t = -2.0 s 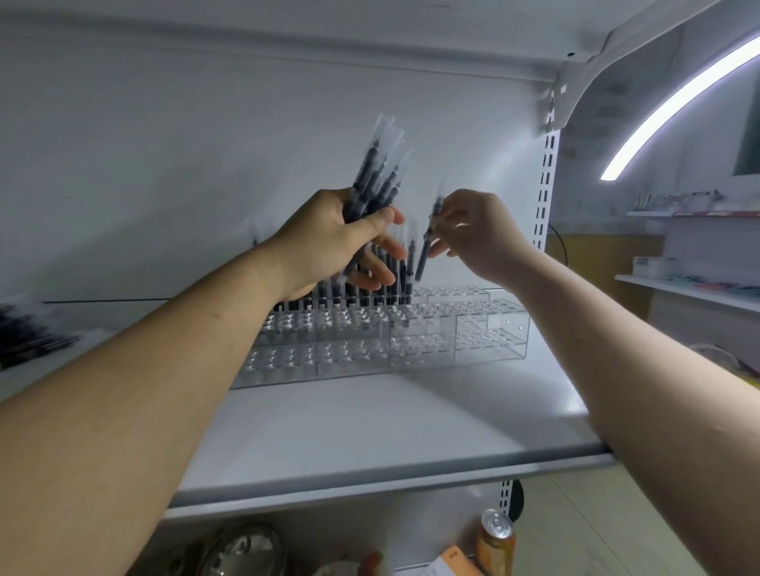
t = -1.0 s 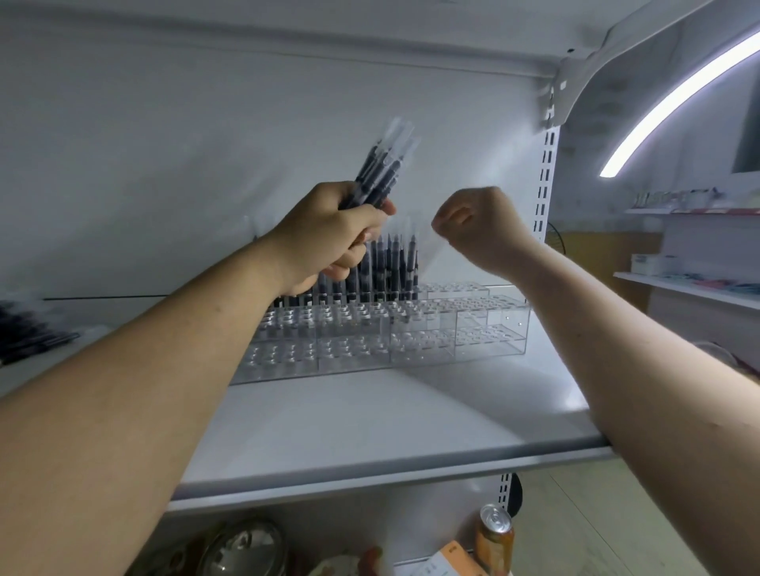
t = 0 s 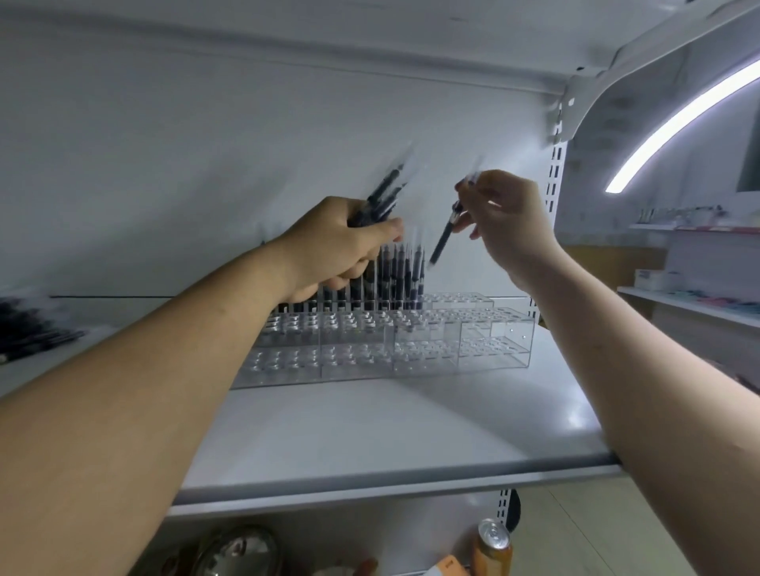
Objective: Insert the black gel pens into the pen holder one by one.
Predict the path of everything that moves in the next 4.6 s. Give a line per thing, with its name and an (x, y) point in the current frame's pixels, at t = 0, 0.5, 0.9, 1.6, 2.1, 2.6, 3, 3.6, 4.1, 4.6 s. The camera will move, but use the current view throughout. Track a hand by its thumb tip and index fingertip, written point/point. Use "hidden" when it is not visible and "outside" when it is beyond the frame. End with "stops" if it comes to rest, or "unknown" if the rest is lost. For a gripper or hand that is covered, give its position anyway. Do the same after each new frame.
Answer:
bunch of black gel pens: (373, 214) (379, 211) (379, 213) (379, 214) (378, 215) (376, 198) (375, 193) (380, 203) (382, 204) (385, 213)
black gel pen: (452, 217) (436, 244) (426, 269) (425, 273) hidden hidden hidden hidden hidden hidden
black gel pen: hidden hidden hidden hidden (412, 220) (446, 237) (427, 268) (428, 274) stops
left hand: (395, 227)/(390, 243) (390, 222)/(397, 233) (391, 223)/(398, 233) (393, 224)/(396, 235) (399, 219)/(408, 236) (391, 201)/(412, 220) (396, 194)/(417, 213) (393, 214)/(409, 223) (389, 223)/(408, 235) (400, 229)/(411, 247)
right hand: (462, 188)/(457, 199) (440, 218)/(439, 230) (424, 251)/(428, 262) (434, 240)/(434, 241) (429, 202)/(426, 218) (449, 216)/(449, 231) (422, 255)/(433, 264) (424, 268)/(432, 281) (430, 230)/(437, 215) (452, 186)/(442, 198)

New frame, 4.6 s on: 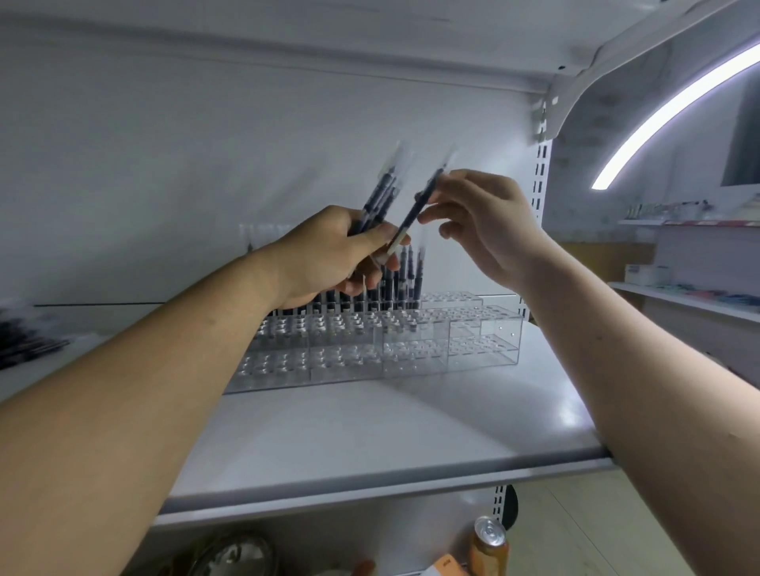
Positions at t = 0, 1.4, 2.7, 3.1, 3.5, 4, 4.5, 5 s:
bunch of black gel pens: (372, 214) (374, 214) (389, 227) (389, 224) (390, 222) (393, 223) (397, 222) (391, 207)
black gel pen: (418, 207) (421, 273) hidden hidden hidden hidden hidden hidden
black gel pen: hidden hidden (446, 235) (436, 248) (429, 262) (428, 267) (429, 272) (425, 276)
right hand: (438, 186)/(429, 197) (424, 269)/(423, 267) (454, 221)/(454, 228) (444, 234)/(443, 239) (428, 253)/(436, 263) (425, 255)/(432, 267) (428, 271)/(434, 283) (424, 218)/(425, 212)

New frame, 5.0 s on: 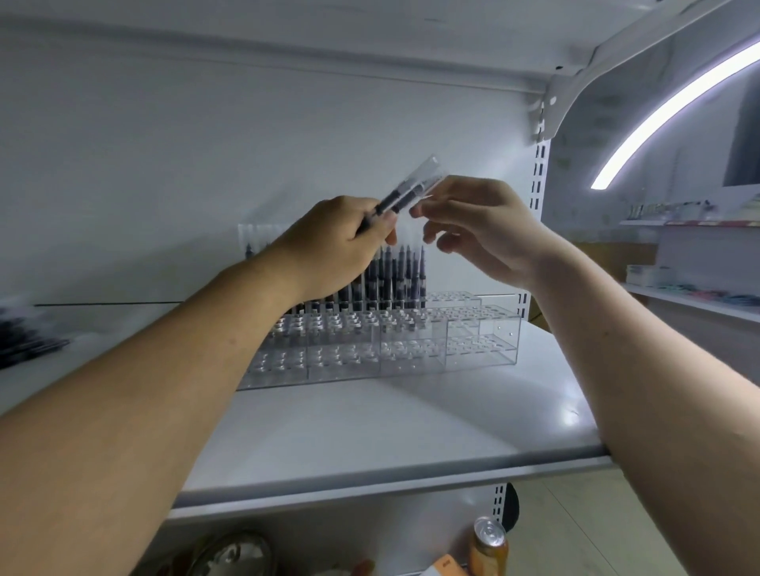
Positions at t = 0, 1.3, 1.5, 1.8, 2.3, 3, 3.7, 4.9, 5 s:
black gel pen: hidden (441, 241) (432, 253) (422, 268) (429, 278) (431, 274) hidden hidden hidden
black gel pen: hidden (391, 206) (390, 208) (392, 211) (392, 210) (407, 200) (442, 244) (433, 272) (434, 272)
left hand: (392, 216)/(389, 249) (390, 213)/(393, 228) (390, 213)/(393, 230) (391, 219)/(392, 234) (389, 219)/(392, 234) (403, 236)/(392, 233) (412, 252)/(402, 205) (403, 244)/(401, 206) (403, 245)/(401, 207)
right hand: (420, 217)/(422, 211) (447, 225)/(445, 233) (433, 240)/(435, 250) (418, 261)/(433, 263) (427, 270)/(439, 278) (431, 181)/(428, 191) (456, 213)/(451, 218) (440, 270)/(433, 268) (456, 254)/(442, 246)

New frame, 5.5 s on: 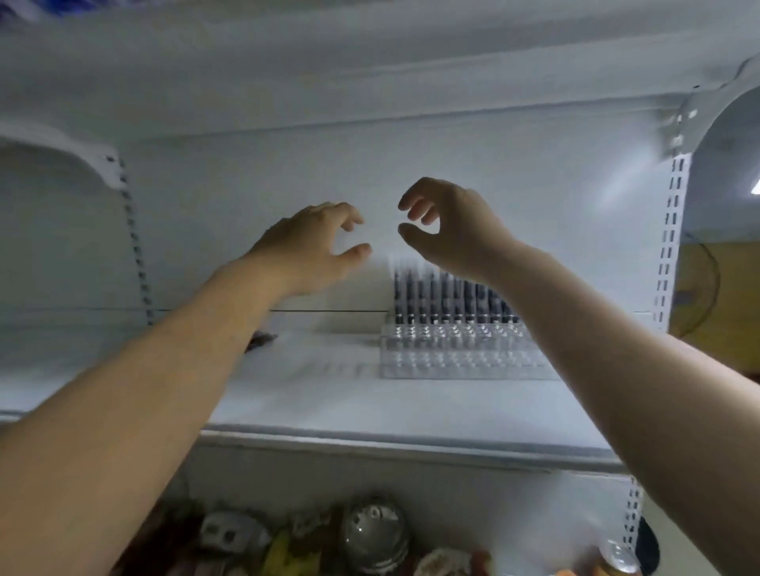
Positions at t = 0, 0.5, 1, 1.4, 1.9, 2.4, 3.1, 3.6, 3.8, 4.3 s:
bunch of black gel pens: hidden (222, 333) (224, 342) (255, 332) (312, 251) (526, 232) (509, 246) stops
black gel pen: hidden hidden hidden hidden hidden (542, 228) (577, 256) (554, 281) (554, 287) (549, 290)
left hand: (369, 247)/(362, 224) (233, 347)/(200, 335) (243, 353)/(214, 337) (246, 342)/(232, 349) (325, 256)/(331, 255) (544, 243)/(547, 240) (522, 258)/(534, 258) stops
right hand: (403, 225)/(403, 208) (267, 291)/(257, 298) (271, 289)/(260, 297) (270, 289)/(259, 297) (393, 175)/(386, 182) (550, 223)/(548, 231) (579, 247)/(577, 260) (555, 273)/(557, 277) (549, 286)/(558, 281) (565, 276)/(566, 269)

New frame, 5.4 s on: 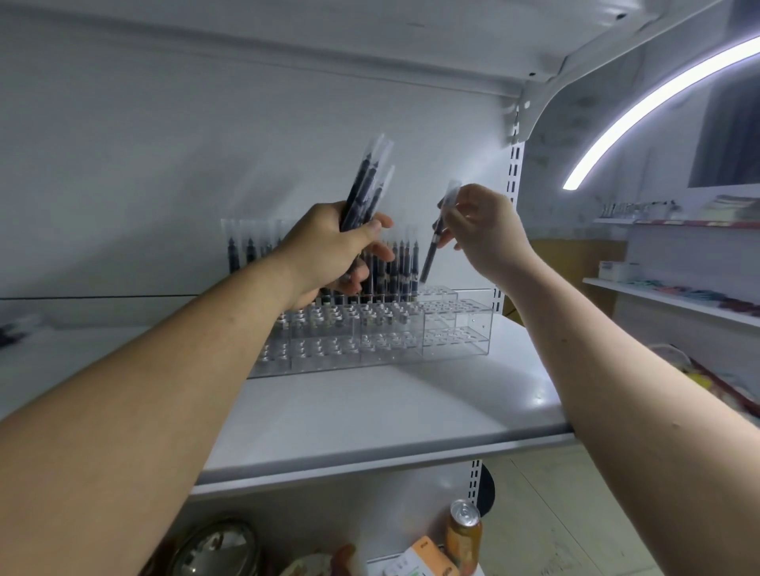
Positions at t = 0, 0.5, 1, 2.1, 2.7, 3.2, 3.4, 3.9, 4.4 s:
bunch of black gel pens: (359, 210) (350, 202) (355, 207) (354, 203) (358, 207) (365, 214) (370, 214) (377, 217) (367, 209)
black gel pen: (438, 232) (421, 258) (421, 265) hidden hidden hidden hidden hidden hidden
black gel pen: hidden hidden hidden (453, 217) (428, 258) (427, 265) (429, 267) hidden hidden
black gel pen: hidden hidden hidden hidden hidden hidden hidden (409, 230) (450, 229)
left hand: (378, 224)/(389, 228) (371, 212)/(371, 228) (369, 221)/(374, 221) (382, 211)/(379, 234) (373, 216)/(371, 226) (380, 229)/(394, 233) (385, 231)/(400, 232) (397, 229)/(410, 239) (384, 216)/(406, 220)
right hand: (448, 207)/(443, 217) (426, 245)/(422, 249) (428, 257)/(426, 265) (465, 196)/(464, 197) (433, 240)/(432, 239) (430, 260)/(433, 256) (449, 214)/(444, 213) (424, 203)/(420, 217) (458, 199)/(457, 211)

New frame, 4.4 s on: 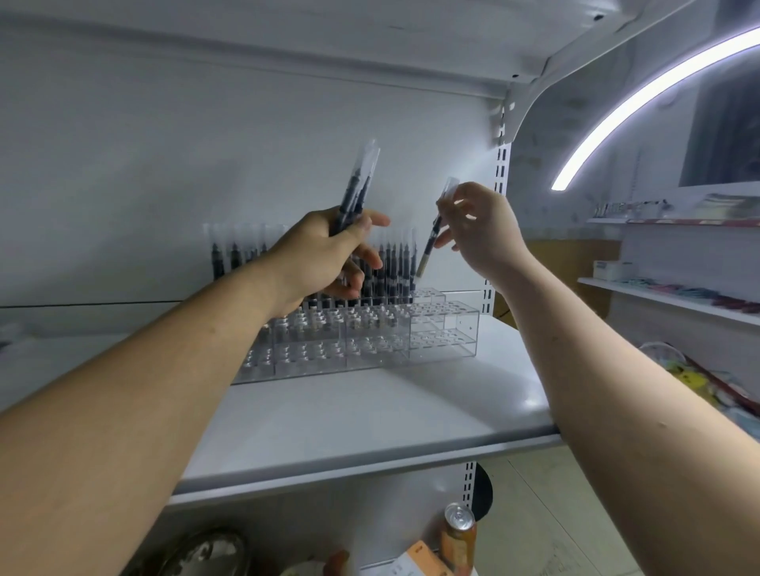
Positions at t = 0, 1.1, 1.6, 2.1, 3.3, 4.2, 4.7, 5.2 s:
bunch of black gel pens: (350, 211) (352, 220) (367, 228) (364, 232) (363, 227) (373, 223) (378, 233) (375, 229)
black gel pen: (435, 230) (415, 267) hidden hidden hidden hidden hidden hidden
black gel pen: hidden hidden (388, 218) (451, 203) (423, 263) (420, 271) (420, 271) hidden
black gel pen: hidden hidden hidden hidden hidden (395, 222) (453, 214) (427, 259)
left hand: (368, 218)/(390, 223) (367, 236)/(374, 251) (385, 242)/(388, 260) (376, 248)/(383, 262) (371, 232)/(386, 245) (385, 233)/(395, 248) (384, 240)/(391, 260) (381, 235)/(388, 257)
right hand: (444, 201)/(444, 213) (440, 207)/(437, 209) (401, 216)/(395, 225) (465, 195)/(458, 195) (425, 260)/(426, 263) (406, 226)/(410, 231) (460, 204)/(460, 204) (432, 248)/(432, 249)

